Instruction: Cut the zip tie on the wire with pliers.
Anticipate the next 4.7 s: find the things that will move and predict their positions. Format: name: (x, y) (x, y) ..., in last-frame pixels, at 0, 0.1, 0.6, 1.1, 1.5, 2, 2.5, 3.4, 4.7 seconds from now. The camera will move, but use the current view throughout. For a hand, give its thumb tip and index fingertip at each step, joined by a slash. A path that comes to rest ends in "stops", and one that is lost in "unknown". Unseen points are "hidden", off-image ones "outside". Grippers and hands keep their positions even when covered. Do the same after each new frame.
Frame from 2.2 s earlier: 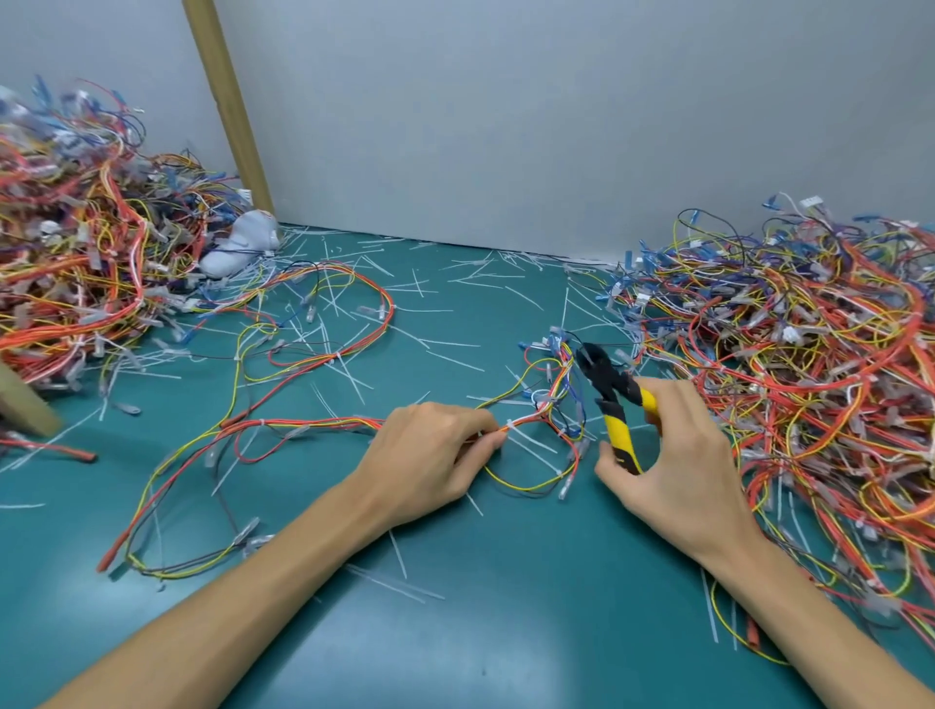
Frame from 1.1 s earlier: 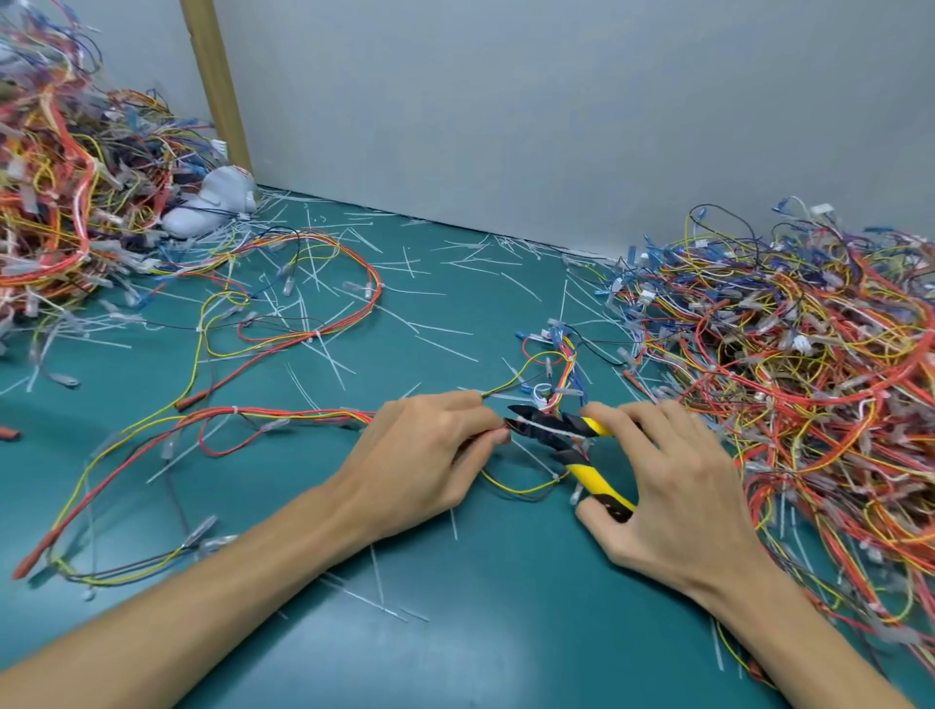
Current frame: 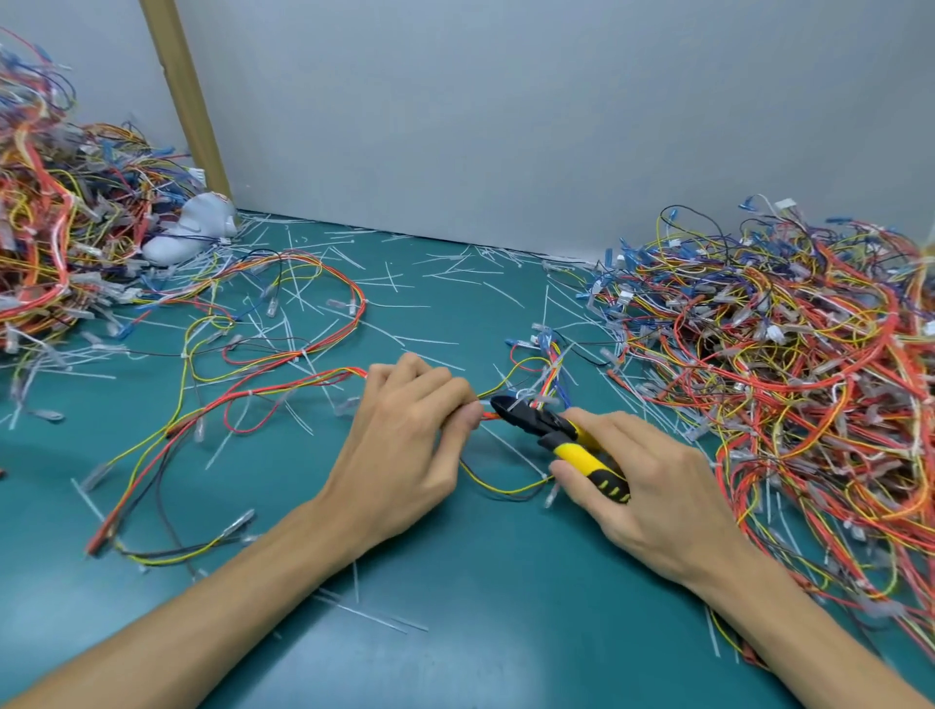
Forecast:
red and yellow wire harness: (377, 380) (380, 381) (383, 383) (386, 384) (387, 390) (395, 397) stops
left hand: (476, 399)/(466, 422) (477, 406)/(467, 426) (479, 410)/(469, 432) (481, 415)/(470, 437) (482, 417)/(470, 441) (485, 426)/(474, 448) stops
right hand: (559, 464)/(563, 416) (560, 466)/(563, 419) (558, 467)/(571, 426) (560, 471)/(570, 437) (562, 476)/(570, 444) (559, 475)/(567, 437) (558, 474)/(568, 438) (563, 476)/(570, 431) (561, 475)/(574, 443)

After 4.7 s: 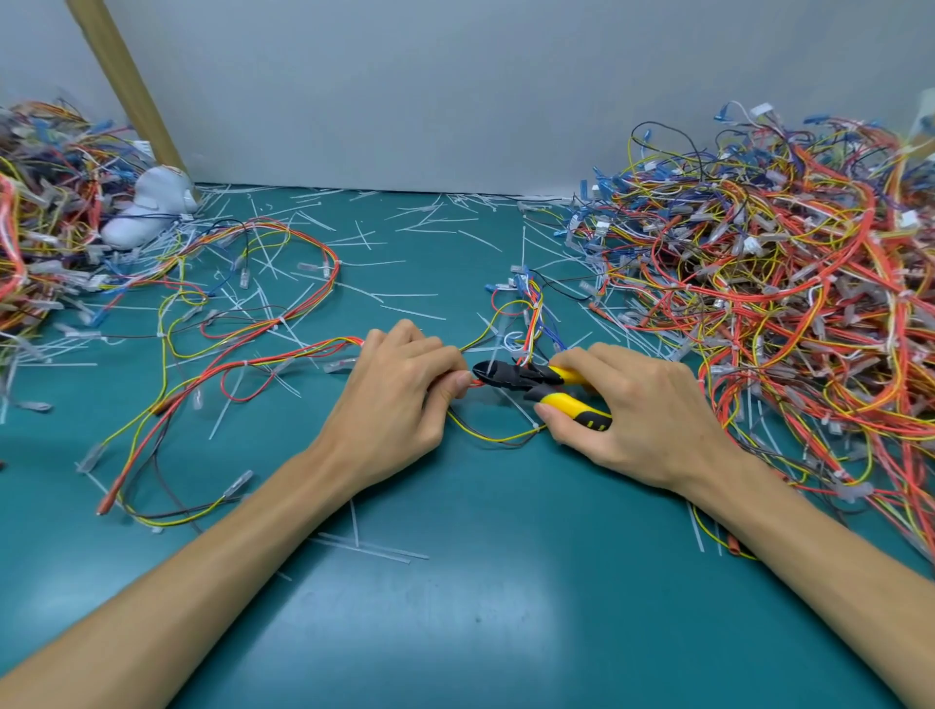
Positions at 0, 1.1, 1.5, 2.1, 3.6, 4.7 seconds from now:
right hand: (544, 406)/(556, 375) (541, 414)/(557, 389) (545, 412)/(556, 381) (550, 412)/(559, 382) (554, 406)/(570, 376) (547, 404)/(574, 383)

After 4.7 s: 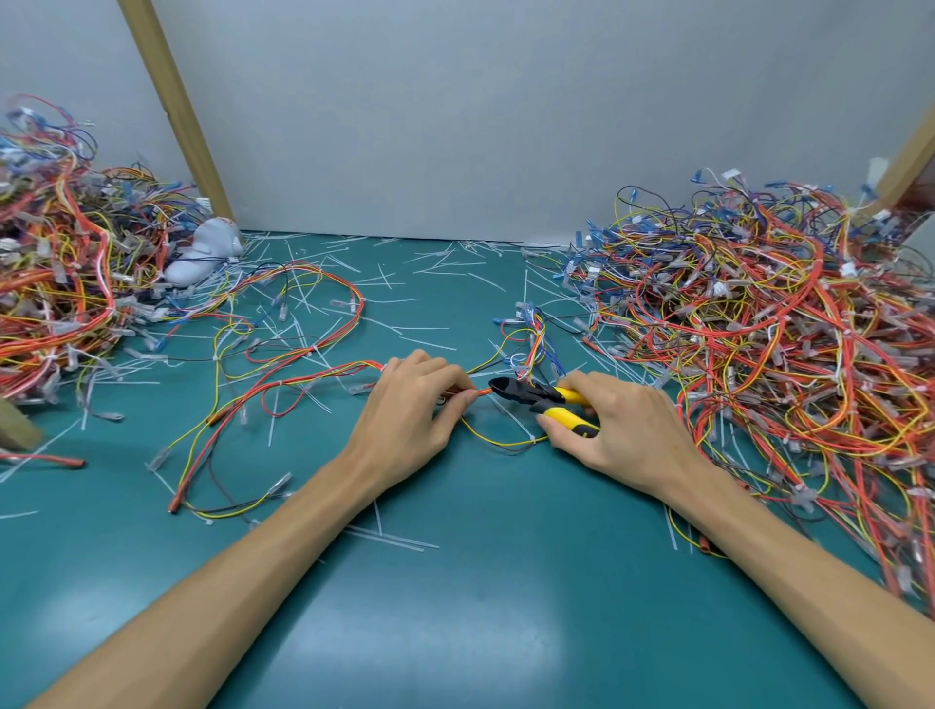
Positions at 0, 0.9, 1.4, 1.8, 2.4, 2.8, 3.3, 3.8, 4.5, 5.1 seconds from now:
yellow and black cutting pliers: (546, 402) (564, 378) (564, 377) (562, 379) (551, 386) (535, 393) (528, 411) (531, 414) stops
red and yellow wire harness: (400, 370) (395, 379) (398, 391) (398, 395) (397, 399) (394, 399) (404, 396) (409, 398) stops
left hand: (474, 392)/(467, 398) (418, 397)/(416, 374) (459, 394)/(453, 397) (464, 395)/(461, 403) (459, 408)/(451, 405) (458, 403)/(453, 408) (466, 407)/(464, 410) stops
right hand: (540, 420)/(564, 404) (560, 394)/(581, 389) (558, 397)/(576, 385) (557, 395)/(575, 374) (551, 402)/(564, 368) (534, 412)/(539, 377) (527, 430)/(536, 393) (529, 432)/(532, 391) (533, 430)/(538, 391) (532, 436)/(536, 398)

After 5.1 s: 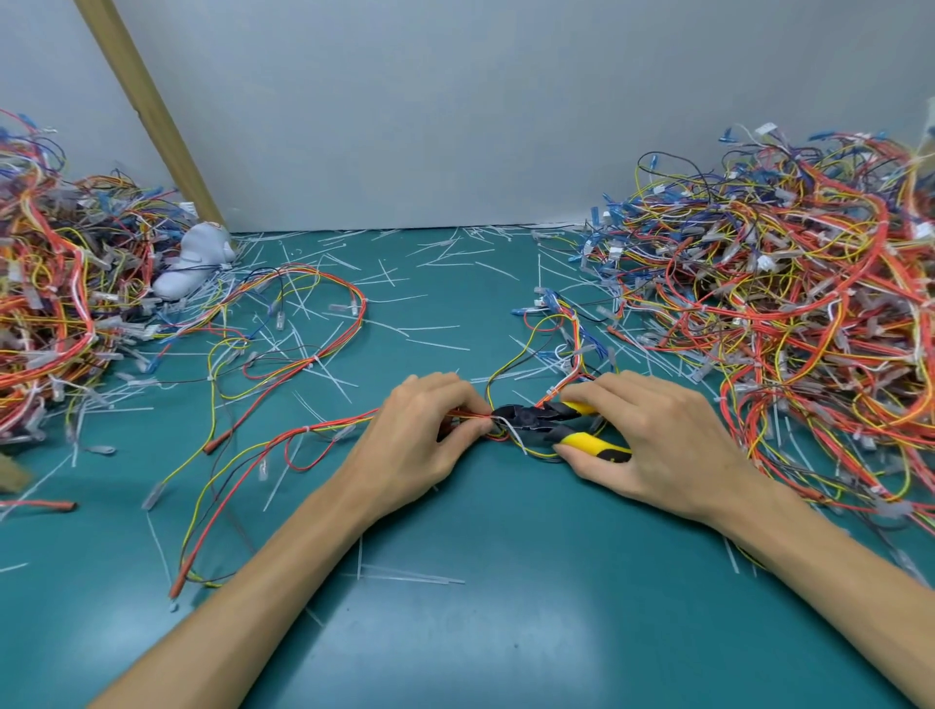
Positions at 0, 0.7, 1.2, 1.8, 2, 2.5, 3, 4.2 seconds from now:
yellow and black cutting pliers: (560, 427) (561, 425) (559, 424) (561, 428) (562, 426) (561, 426) (562, 424) (543, 405)
right hand: (563, 448)/(564, 402) (568, 437)/(572, 398) (562, 448)/(568, 402) (563, 451)/(561, 411) (562, 449)/(565, 411) (565, 446)/(569, 408) (565, 439)/(565, 421) (539, 398)/(574, 433)

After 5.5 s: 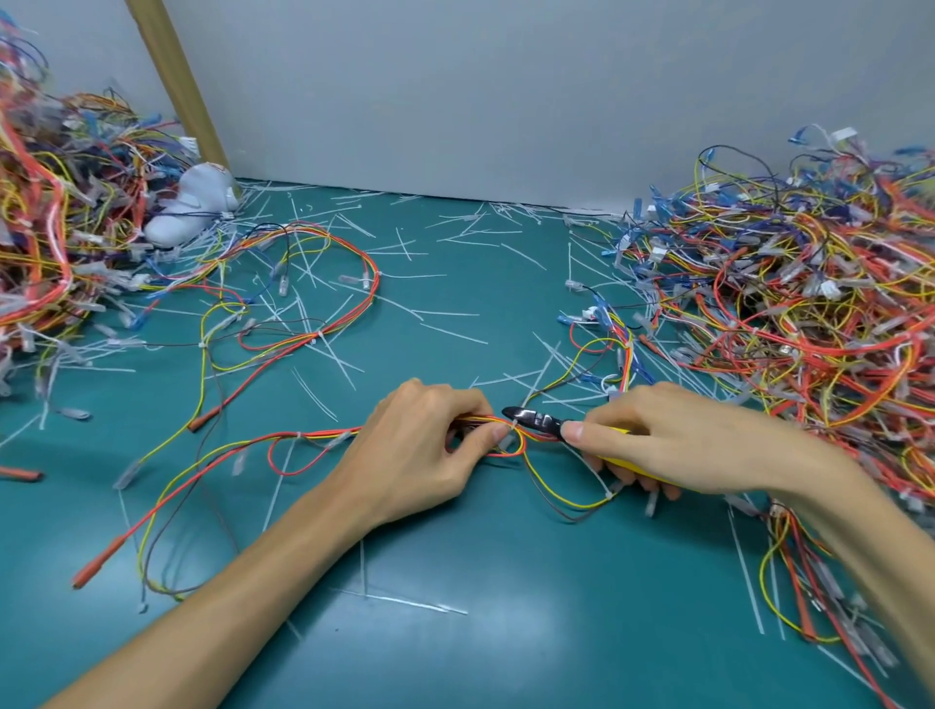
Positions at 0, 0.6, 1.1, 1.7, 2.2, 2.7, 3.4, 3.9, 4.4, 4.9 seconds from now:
yellow and black cutting pliers: (570, 431) (584, 449) (592, 448) (599, 466) (601, 462) (599, 467) (600, 464) (602, 463) (603, 463) (609, 449)
red and yellow wire harness: (427, 424) (433, 437) (436, 439) (449, 443) stops
left hand: (508, 422)/(495, 437) (515, 439)/(508, 457) (515, 435)/(507, 464) (523, 449)/(517, 459) (523, 439)/(516, 450) (525, 443)/(519, 446) (527, 443)/(522, 444) (528, 441)/(526, 442) (528, 440)/(522, 441) (529, 440)/(519, 438)
right hand: (561, 426)/(601, 471) (568, 440)/(603, 485) (585, 454)/(624, 482) (582, 496)/(613, 465) (592, 491)/(600, 444) (580, 491)/(617, 472) (582, 488)/(616, 467) (589, 490)/(616, 461) (586, 486)/(621, 470) (591, 467)/(612, 452)

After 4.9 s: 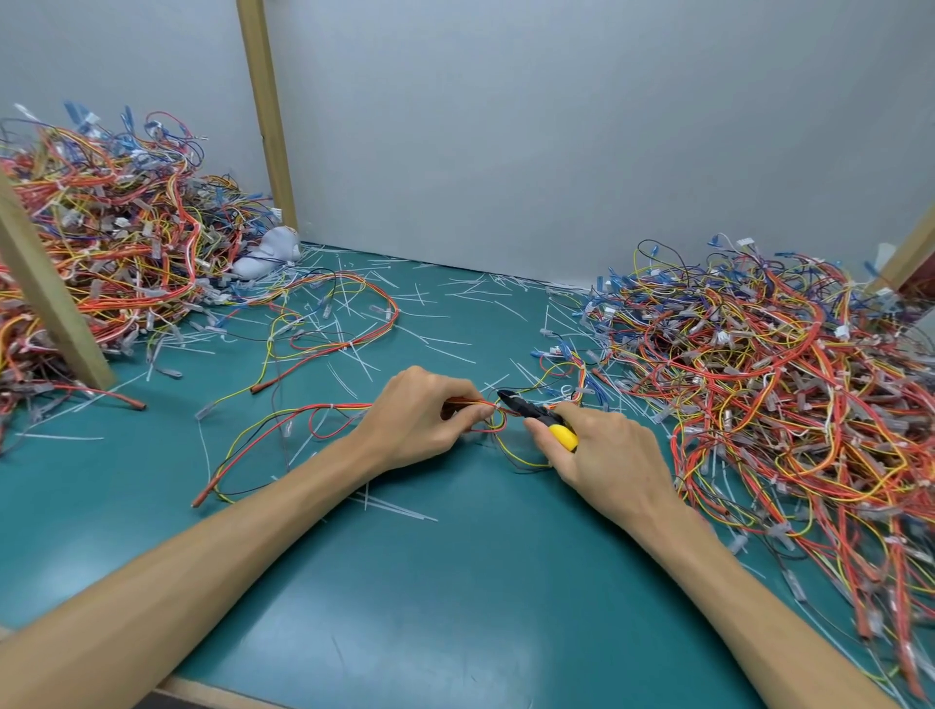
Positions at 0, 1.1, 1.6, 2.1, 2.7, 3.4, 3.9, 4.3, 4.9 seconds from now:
yellow and black cutting pliers: (546, 420) (623, 372) (629, 382) (591, 389) (593, 372) (571, 389) (582, 394) (576, 404) (558, 409)
red and yellow wire harness: (437, 405) (437, 407) (431, 399) (434, 406) (452, 403) (456, 386) (467, 392) (463, 418) (458, 395)
left hand: (489, 403)/(485, 410) (489, 415)/(489, 402) (418, 354)/(432, 352) (449, 395)/(437, 423) (487, 404)/(488, 402) (478, 380)/(463, 393) (482, 387)/(491, 403) (495, 401)/(494, 429) (479, 382)/(476, 414)
right hand: (530, 424)/(552, 429) (597, 373)/(597, 388) (601, 388)/(613, 416) (560, 425)/(589, 372) (586, 387)/(599, 345) (570, 413)/(583, 386) (580, 413)/(609, 405) (578, 422)/(606, 403) (582, 446)/(586, 406)

